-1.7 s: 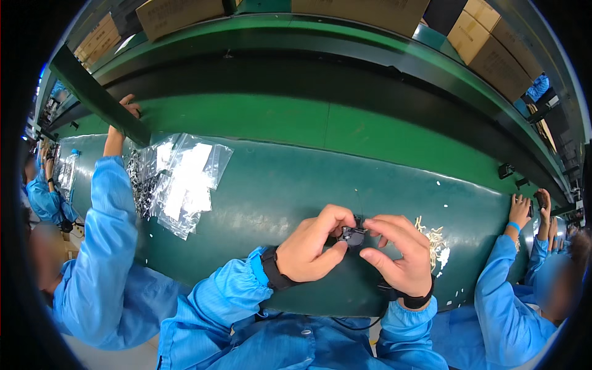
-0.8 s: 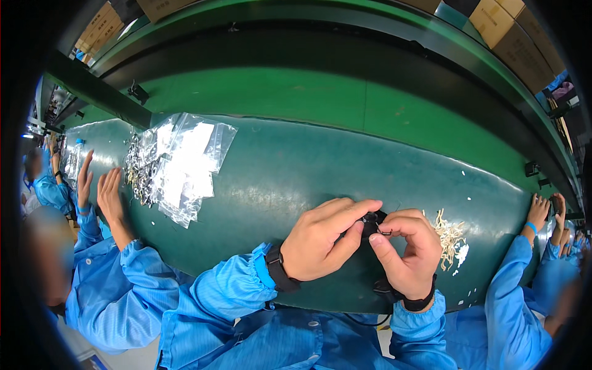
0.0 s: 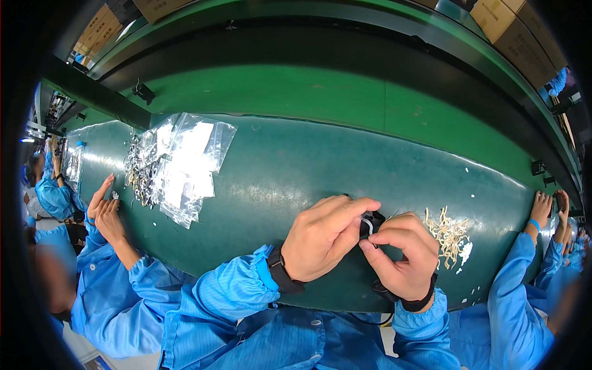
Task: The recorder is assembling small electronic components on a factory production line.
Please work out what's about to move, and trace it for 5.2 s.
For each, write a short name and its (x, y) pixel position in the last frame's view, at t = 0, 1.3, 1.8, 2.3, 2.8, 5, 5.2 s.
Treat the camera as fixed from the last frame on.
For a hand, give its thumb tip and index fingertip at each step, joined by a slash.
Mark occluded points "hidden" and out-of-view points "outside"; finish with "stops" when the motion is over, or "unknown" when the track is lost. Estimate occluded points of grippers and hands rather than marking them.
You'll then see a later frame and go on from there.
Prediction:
black cylindrical housing with wires: (371, 224) (368, 211) (366, 206) (370, 217) (376, 215) (374, 212) (372, 213)
left hand: (354, 217)/(373, 203) (353, 216)/(369, 198) (356, 220)/(361, 204) (362, 230)/(368, 205) (372, 237)/(376, 199) (367, 237)/(374, 206) (365, 238)/(376, 209)
right hand: (365, 245)/(374, 237) (368, 235)/(375, 226) (374, 228)/(384, 217) (385, 226)/(385, 215) (398, 217)/(411, 203) (353, 261)/(372, 254) (349, 261)/(369, 255)

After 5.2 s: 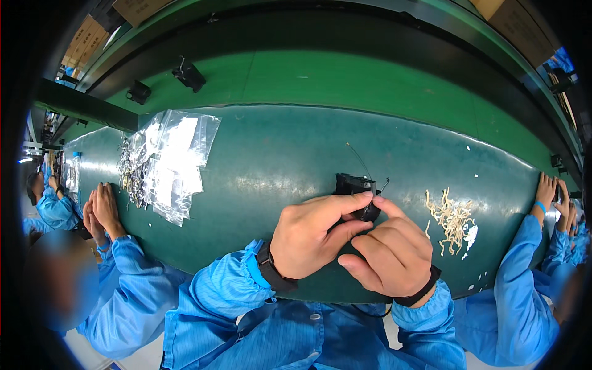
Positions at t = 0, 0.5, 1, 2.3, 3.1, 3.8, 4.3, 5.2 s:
black cylindrical housing with wires: (362, 199) (363, 193) (366, 217) (394, 163) (395, 95) (450, 96) stops
left hand: (359, 226)/(368, 195) (357, 218)/(371, 182) (361, 226)/(377, 192) (362, 178)/(366, 155) (346, 133)/(343, 123) (297, 117)/(314, 117) (320, 136)/(329, 139) (339, 141)/(340, 141)
right hand: (342, 252)/(363, 245) (343, 255)/(364, 252) (339, 257)/(364, 260) (366, 201)/(381, 162) (377, 119)/(392, 105) (373, 187)/(380, 165) (388, 210)/(393, 196) (433, 177)/(432, 166)

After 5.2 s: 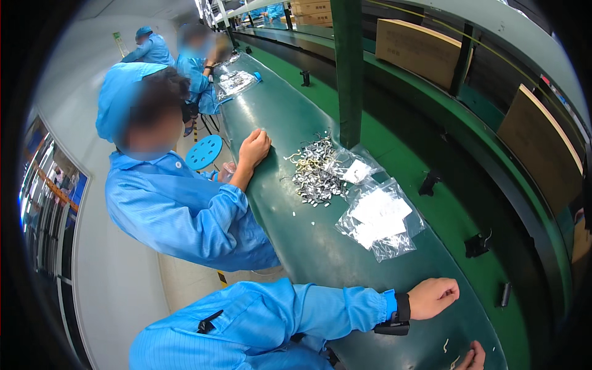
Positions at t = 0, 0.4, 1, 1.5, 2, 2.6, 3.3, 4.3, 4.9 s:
left hand: (454, 297)/(452, 297) (454, 313)/(454, 311) (456, 327)/(440, 335) (454, 328)/(440, 334) (446, 334)/(436, 340) (437, 327)/(428, 335) (437, 327)/(426, 336) (438, 332)/(429, 340) (445, 336)/(433, 343)
right hand: (473, 349)/(476, 344) (453, 342)/(461, 332) (449, 344)/(447, 339) (450, 337)/(447, 336) (442, 336)/(438, 335) (438, 336)/(437, 332) (441, 337)/(441, 330) (437, 337)/(439, 330) (442, 339)/(444, 333)

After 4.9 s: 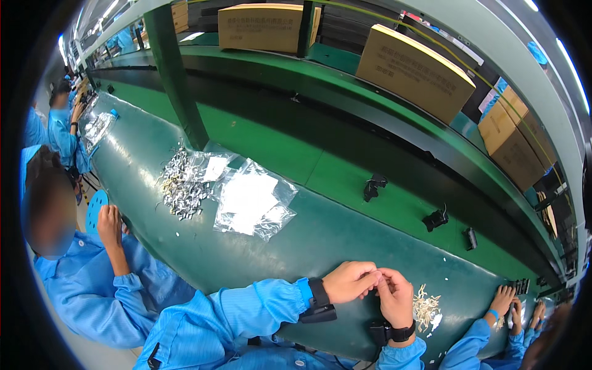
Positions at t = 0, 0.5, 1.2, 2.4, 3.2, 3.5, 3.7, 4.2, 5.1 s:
black housing with pale ribbon cable: (436, 219) (438, 221) (408, 200) (366, 244) (363, 248) (359, 249) (360, 248) (357, 250) (365, 248)
black housing with thin wire: (374, 188) (374, 188) (374, 188) (351, 235) (351, 239) (350, 239) (357, 239) stops
left hand: (379, 274)/(372, 285) (381, 267)/(376, 278) (383, 264)/(378, 275) (359, 223)/(361, 218) (361, 235)/(361, 230) (358, 232)/(359, 230) (354, 229)/(358, 232) (350, 225)/(353, 231) (360, 232)/(359, 228)
right hand: (378, 277)/(377, 271) (441, 227)/(449, 212) (405, 203)/(411, 184) (355, 254)/(367, 224) (356, 255)/(370, 232) (349, 256)/(368, 235) (349, 255)/(370, 237) (347, 256)/(368, 234) (355, 253)/(370, 228)

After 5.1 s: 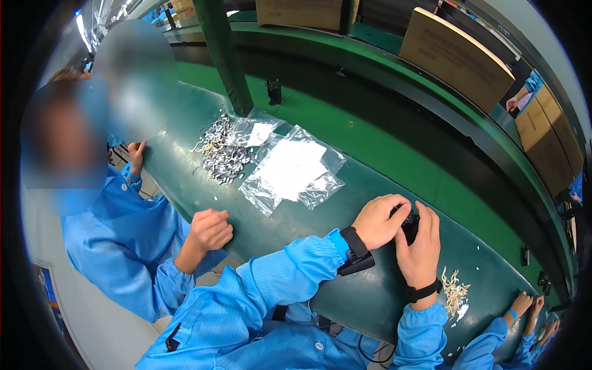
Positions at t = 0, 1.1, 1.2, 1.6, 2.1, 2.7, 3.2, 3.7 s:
black housing with pale ribbon cable: (410, 226) (428, 142) (400, 127) (403, 133) (408, 141) (412, 149) (425, 164) (425, 164)
black housing with thin wire: (401, 214) (423, 135) (394, 122) (367, 118) (378, 135) stops
left hand: (407, 208)/(406, 205) (394, 195)/(393, 184) (392, 198)/(393, 187) (401, 206)/(399, 187) (402, 205)/(397, 181) (399, 204)/(395, 179) (394, 191)/(389, 176) (383, 185)/(382, 173)
right hand: (401, 229)/(418, 204) (405, 141)/(420, 123) (377, 125)/(390, 107) (344, 121)/(359, 103) (379, 144)/(391, 121) (402, 151)/(409, 127) (393, 175)/(388, 175) (384, 173)/(377, 175)

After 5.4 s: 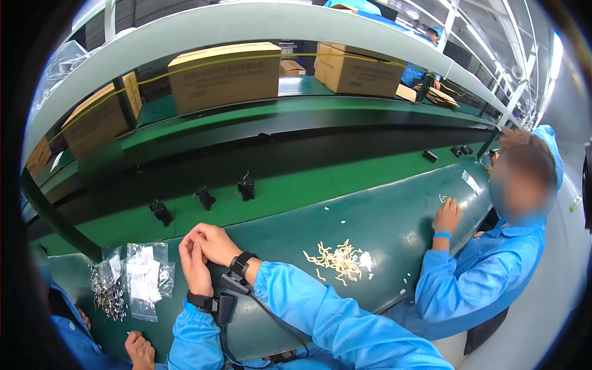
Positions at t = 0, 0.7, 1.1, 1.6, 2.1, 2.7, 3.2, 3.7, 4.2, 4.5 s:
left hand: (194, 243)/(193, 233) (195, 241)/(193, 230) (194, 241)/(193, 231) (194, 243)/(188, 233) (192, 245)/(179, 235) (191, 247)/(185, 235) (192, 245)/(187, 233) (202, 244)/(193, 232) (207, 239)/(197, 230) (209, 240)/(197, 230)

